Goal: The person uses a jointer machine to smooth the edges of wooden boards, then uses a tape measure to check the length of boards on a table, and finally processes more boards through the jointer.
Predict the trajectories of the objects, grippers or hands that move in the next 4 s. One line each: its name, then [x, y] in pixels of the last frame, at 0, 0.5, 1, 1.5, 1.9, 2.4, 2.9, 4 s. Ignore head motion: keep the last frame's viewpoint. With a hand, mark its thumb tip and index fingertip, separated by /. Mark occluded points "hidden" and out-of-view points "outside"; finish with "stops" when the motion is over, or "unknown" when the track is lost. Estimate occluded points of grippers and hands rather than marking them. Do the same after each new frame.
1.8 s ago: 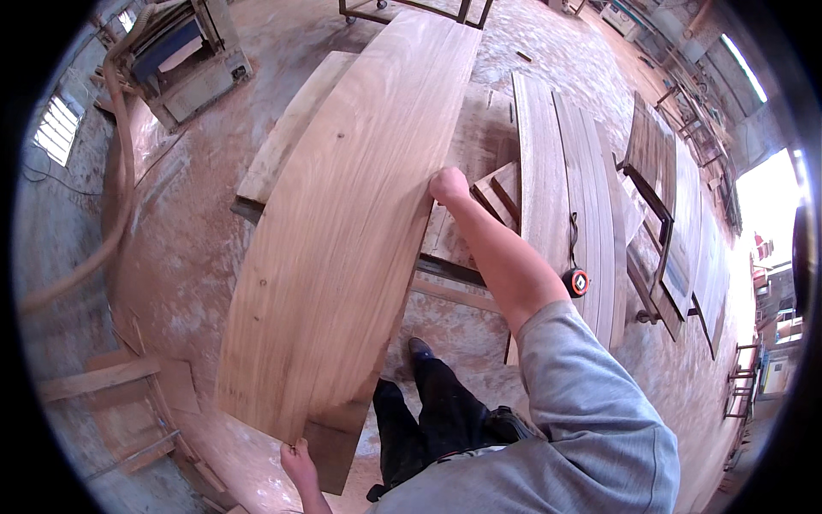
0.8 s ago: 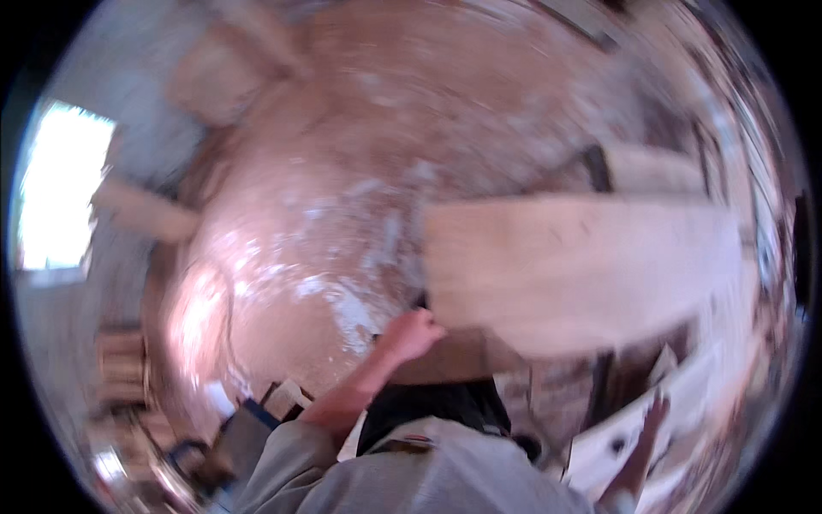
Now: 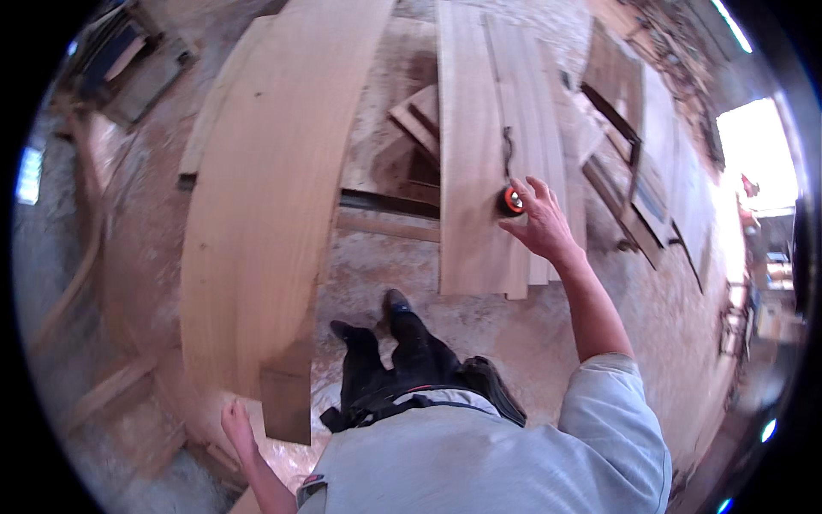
orange and black tape measure: [512, 200] [459, 223] [380, 347] [417, 339] [418, 350] [425, 348] [416, 347] [454, 27]
left hand: [239, 404]/[242, 404] [388, 304]/[399, 292] [380, 330]/[384, 325] [191, 303]/[197, 303] [182, 291]/[185, 289] [183, 291]/[183, 290] [184, 293]/[180, 289] [340, 231]/[302, 199]
right hand: [507, 223]/[517, 179] [470, 221]/[453, 186] [385, 369]/[358, 333] [424, 335]/[434, 331] [421, 337]/[431, 342] [424, 338]/[433, 340] [417, 336]/[425, 335] [437, 13]/[440, 18]

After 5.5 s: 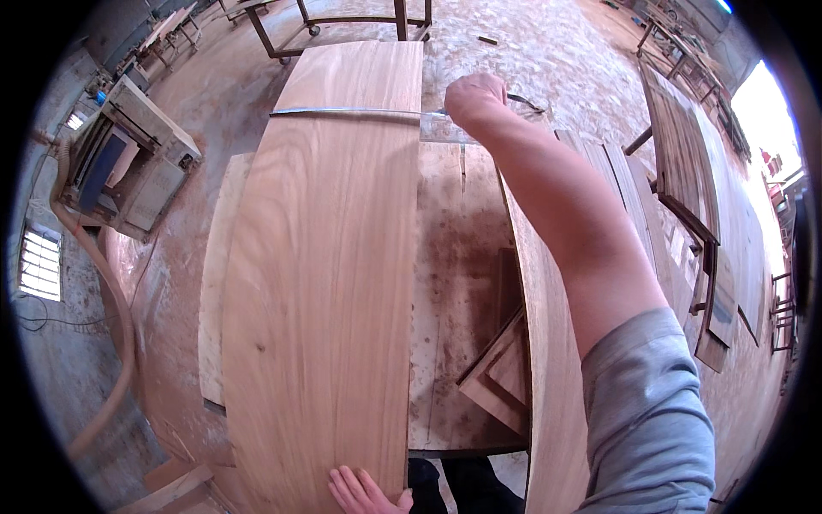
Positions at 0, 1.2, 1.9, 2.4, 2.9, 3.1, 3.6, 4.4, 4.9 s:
long wide wooden plank: [293, 334] [293, 334] [293, 334] [293, 334] [307, 423] [297, 408] [297, 392] [378, 290] [378, 290]
orange and black tape measure: [473, 118] [462, 125] [459, 483] [429, 506] [419, 502] [412, 500] [401, 497] outside [659, 513]
right hand: [468, 110]/[469, 107] [446, 103]/[451, 106] [447, 439]/[449, 447] [423, 475]/[421, 470] [419, 466]/[417, 473] [416, 466]/[413, 473] [386, 462]/[389, 453] outside [660, 498]/[672, 480]

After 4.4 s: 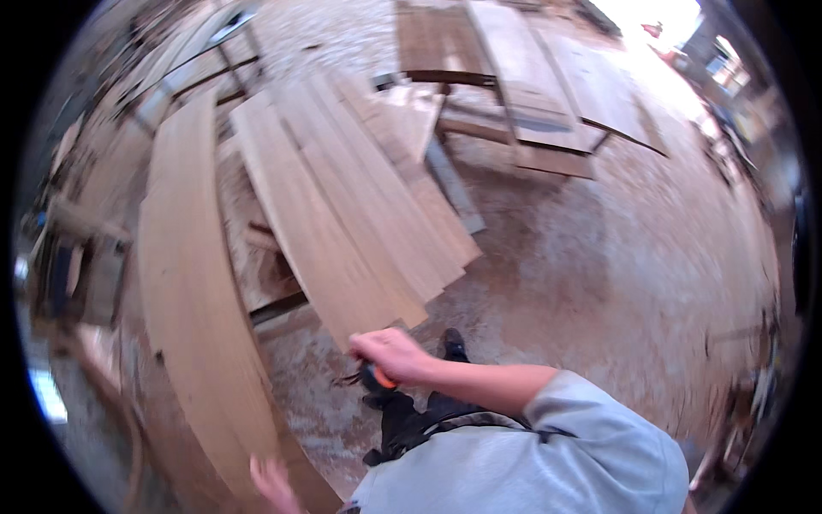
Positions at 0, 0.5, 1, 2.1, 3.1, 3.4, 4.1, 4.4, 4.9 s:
orange and black tape measure: [378, 377] [468, 286] [354, 207] stops
short wide board with three knots: [584, 84] [584, 84] [584, 84] [584, 84] [584, 84] [583, 80] [591, 71] [610, 61] [603, 63]
left hand: [268, 463]/[257, 453] [443, 270]/[456, 265] [337, 205]/[306, 197] [271, 210]/[254, 202] [585, 141]/[573, 136] [559, 115]/[546, 110] [569, 98]/[565, 102] [612, 83]/[608, 85] [642, 89]/[631, 79]
right hand: [355, 337]/[357, 361] [453, 268]/[451, 242] [474, 242]/[476, 227] [502, 253]/[501, 248] [635, 272]/[630, 275] [642, 236]/[638, 240] [637, 172]/[633, 176] [634, 143]/[629, 146] [621, 133]/[618, 138]

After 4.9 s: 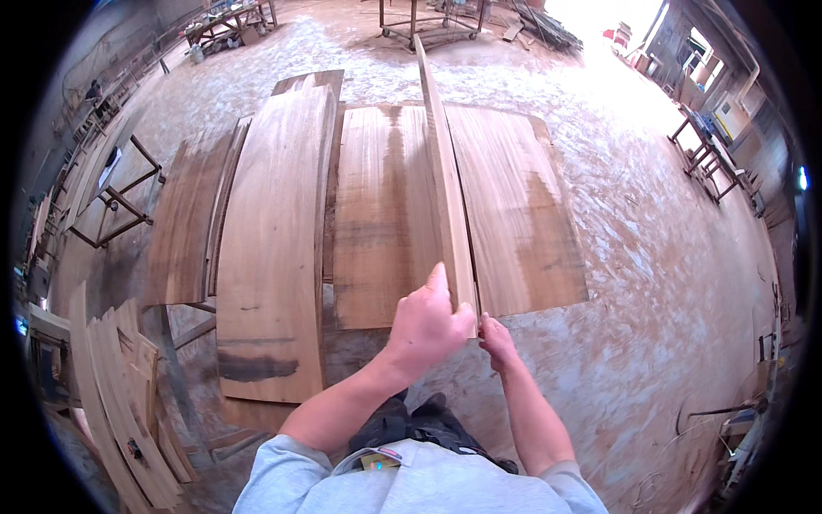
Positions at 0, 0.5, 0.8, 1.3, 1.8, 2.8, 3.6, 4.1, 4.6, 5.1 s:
short wide board with three knots: [446, 180] [414, 215] [393, 242] [415, 256] [454, 276] [378, 468] outside outside hidden hidden
left hand: [460, 303]/[441, 268] [373, 342]/[370, 298] [322, 365]/[328, 338] [356, 379]/[359, 373] [385, 309]/[388, 309] [364, 345]/[390, 360] [479, 451]/[481, 459] outside unknown
right hand: [482, 315]/[475, 325] [460, 329]/[452, 345] [477, 338]/[469, 345] [508, 343]/[503, 344] [563, 381]/[560, 374] outside outside unknown

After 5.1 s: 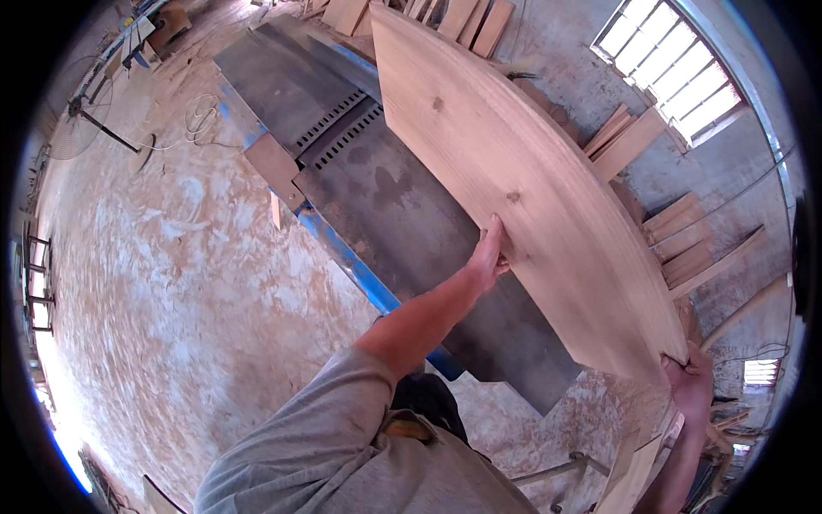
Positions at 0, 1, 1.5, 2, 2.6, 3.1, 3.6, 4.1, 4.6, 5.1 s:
short wide board with three knots: [533, 199] [527, 179] [509, 155] [466, 102] [397, 54] [329, 33] [403, 63] [525, 170] [500, 140] [475, 109]
left hand: [497, 217]/[501, 231] [531, 192]/[495, 183] [498, 155]/[465, 152] [422, 86]/[412, 87] [332, 31]/[340, 42] [275, 63]/[274, 70] [375, 87]/[361, 93] [534, 193]/[502, 186] [491, 144]/[471, 148] [435, 96]/[423, 111]
right hand: [666, 361]/[666, 348] [648, 328]/[651, 318] [647, 295]/[642, 289] [596, 206]/[598, 201] [449, 38]/[460, 42] outside/[371, 4] [504, 99]/[515, 95] [671, 327]/[668, 313] [655, 293]/[648, 277] [622, 230]/[621, 221]

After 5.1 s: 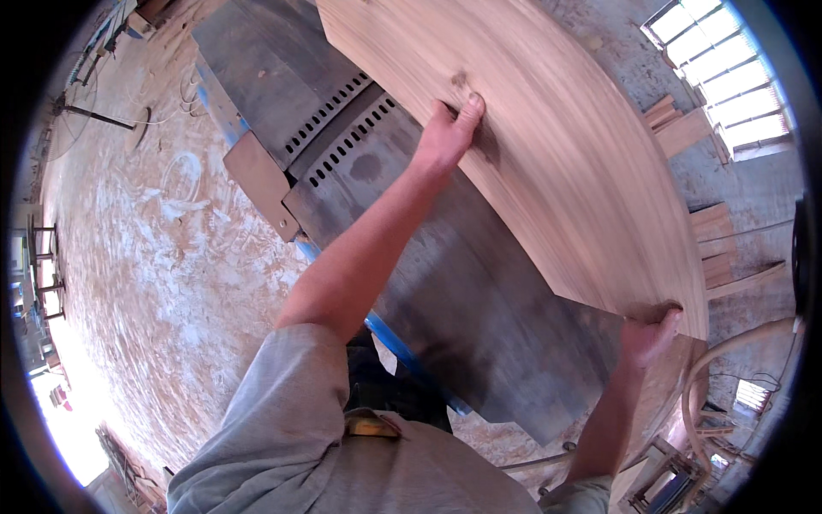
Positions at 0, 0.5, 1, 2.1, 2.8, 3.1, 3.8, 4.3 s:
short wide board with three knots: [533, 122] [489, 66] [427, 30] [319, 7] [449, 282] [493, 310] [594, 243] [569, 211]
left hand: [480, 99]/[458, 109] [393, 25]/[398, 49] outside/[349, 16] [267, 71]/[284, 79] [350, 370]/[358, 321] [461, 362]/[464, 370] [586, 254]/[539, 215] [588, 260]/[539, 222]
right hand: [671, 315]/[672, 290] [651, 201]/[647, 182] [541, 34]/[556, 41] outside [607, 324]/[591, 318] [614, 346]/[597, 342] [655, 376]/[661, 363] [655, 376]/[657, 365]

